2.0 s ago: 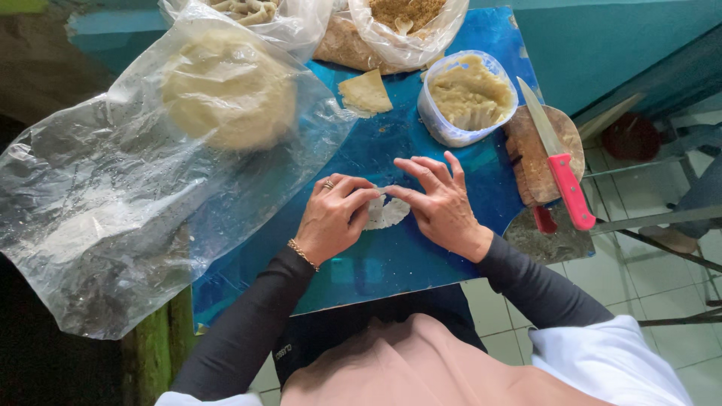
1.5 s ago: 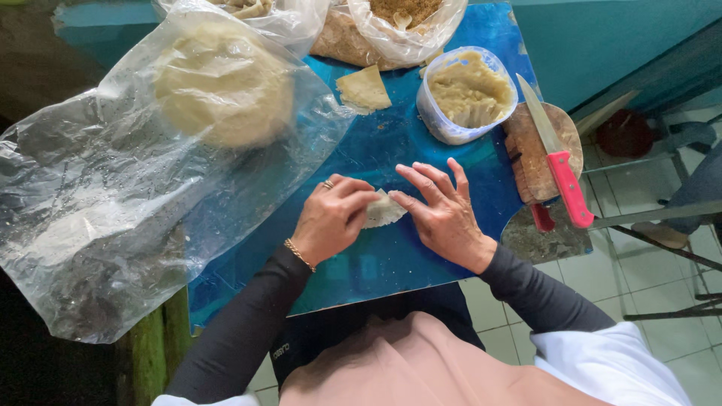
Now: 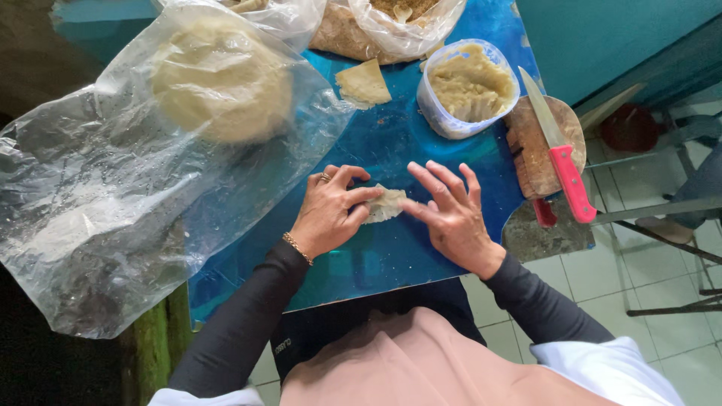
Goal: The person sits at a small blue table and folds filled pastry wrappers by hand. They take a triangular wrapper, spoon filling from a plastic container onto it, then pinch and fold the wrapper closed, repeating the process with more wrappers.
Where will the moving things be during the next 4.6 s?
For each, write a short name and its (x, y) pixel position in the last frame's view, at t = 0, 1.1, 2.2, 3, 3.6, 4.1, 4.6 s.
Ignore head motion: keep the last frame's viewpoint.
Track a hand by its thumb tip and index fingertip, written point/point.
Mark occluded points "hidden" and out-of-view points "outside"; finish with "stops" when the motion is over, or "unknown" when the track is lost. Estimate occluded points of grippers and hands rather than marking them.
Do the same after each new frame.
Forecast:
small white plastic spoon: hidden outside outside (408, 186) (404, 185) (425, 125) (423, 83)
left hand: (364, 208)/(379, 194) (367, 184)/(370, 173) (360, 183)/(363, 179) (370, 212)/(379, 192) (378, 221)/(388, 200) (359, 202)/(356, 197) (372, 190)/(362, 192)
right hand: (429, 210)/(400, 204) outside outside (421, 174)/(417, 177) (421, 178)/(418, 172) (455, 111)/(448, 119) unknown

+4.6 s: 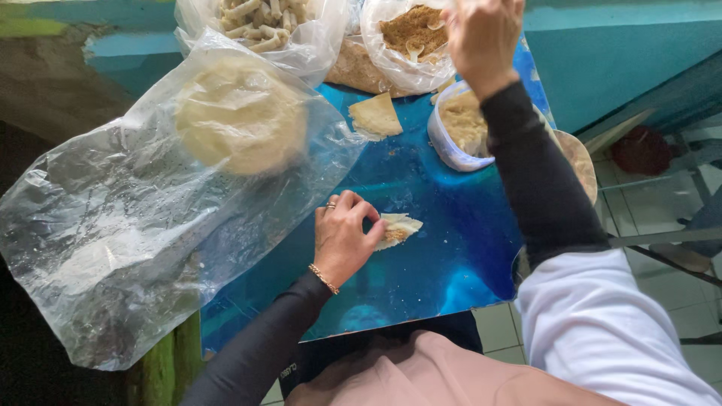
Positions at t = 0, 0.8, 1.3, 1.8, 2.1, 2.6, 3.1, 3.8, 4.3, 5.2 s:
thin pastry wrapper: (396, 229) (394, 234) (396, 239) stops
small white plastic spoon: (436, 126) (434, 57) (434, 57) (434, 57) (434, 57) hidden hidden hidden hidden hidden
left hand: (383, 222)/(373, 223) (374, 248)/(367, 250) (380, 252)/(374, 246) (375, 257)/(367, 254) (374, 255)/(368, 256) (380, 253)/(371, 252) (380, 254)/(373, 249) (390, 258)/(388, 243) (390, 259)/(395, 250) (395, 252)/(397, 248)

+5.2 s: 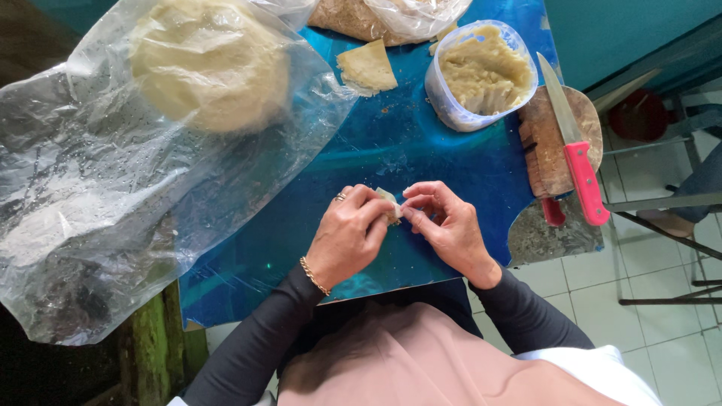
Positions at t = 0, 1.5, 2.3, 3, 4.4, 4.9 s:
right hand: (405, 210)/(408, 193) (391, 232)/(390, 217) (405, 214)/(394, 197) (405, 212)/(407, 208) (405, 200)/(405, 194) (406, 203)/(410, 193)

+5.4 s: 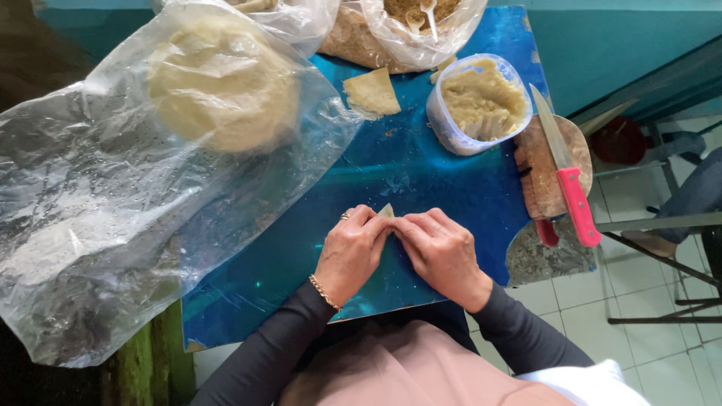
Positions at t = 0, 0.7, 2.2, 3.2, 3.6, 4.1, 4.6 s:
thin pastry wrapper: (387, 217) (386, 219) (378, 215) (371, 199) stops
left hand: (387, 231)/(386, 228) (379, 225)/(377, 223) (380, 225)/(377, 208) (373, 208)/(373, 195) (370, 208)/(371, 189) (376, 212)/(377, 195) (368, 208)/(373, 189)
right hand: (402, 237)/(395, 220) (394, 226)/(393, 218) (392, 217)/(390, 208) (383, 206)/(382, 191) (389, 203)/(385, 194) (404, 185)/(401, 178) (472, 154)/(471, 142)

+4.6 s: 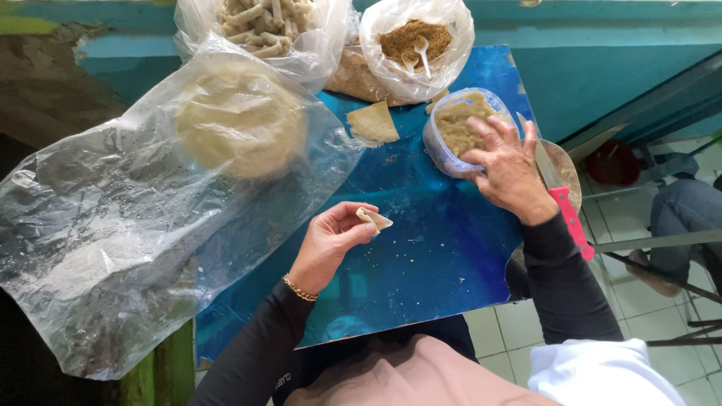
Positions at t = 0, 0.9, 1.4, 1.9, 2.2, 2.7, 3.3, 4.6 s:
thin pastry wrapper: (375, 219) (373, 219) (368, 217) (361, 206) (379, 215) (393, 256) (398, 259) (399, 256)
left hand: (372, 228)/(376, 210) (370, 226)/(377, 211) (366, 224)/(372, 207) (357, 215)/(357, 189) (375, 223)/(375, 202) (383, 256)/(383, 239) (391, 273)/(389, 268) (394, 262)/(389, 261)
right hand: (467, 177)/(467, 166) (405, 218)/(377, 204) (415, 221)/(395, 212) (477, 174)/(479, 171) (389, 234)/(400, 221) (407, 264)/(407, 258) (404, 270)/(404, 258) (406, 264)/(407, 255)

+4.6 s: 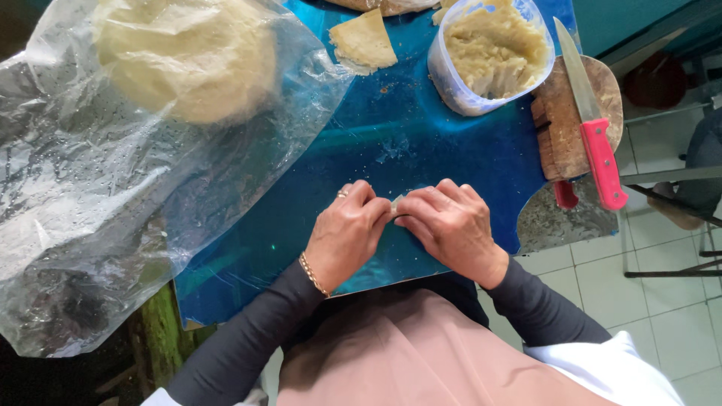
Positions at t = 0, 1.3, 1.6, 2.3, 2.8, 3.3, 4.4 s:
stack of triangular pastry wrappers: (362, 42) (362, 42) (362, 42) (364, 8) (351, 87) (354, 101) (348, 105)
left hand: (389, 214)/(383, 213) (15, 295)/outside outside (316, 103)/(324, 87) (347, 110)/(354, 92) (352, 128)/(359, 116) (326, 115)/(336, 111)
right hand: (402, 216)/(403, 206) outside outside (374, 21)/(372, 13) (364, 118)/(370, 96) (368, 129)/(369, 107) (410, 69)/(396, 71)

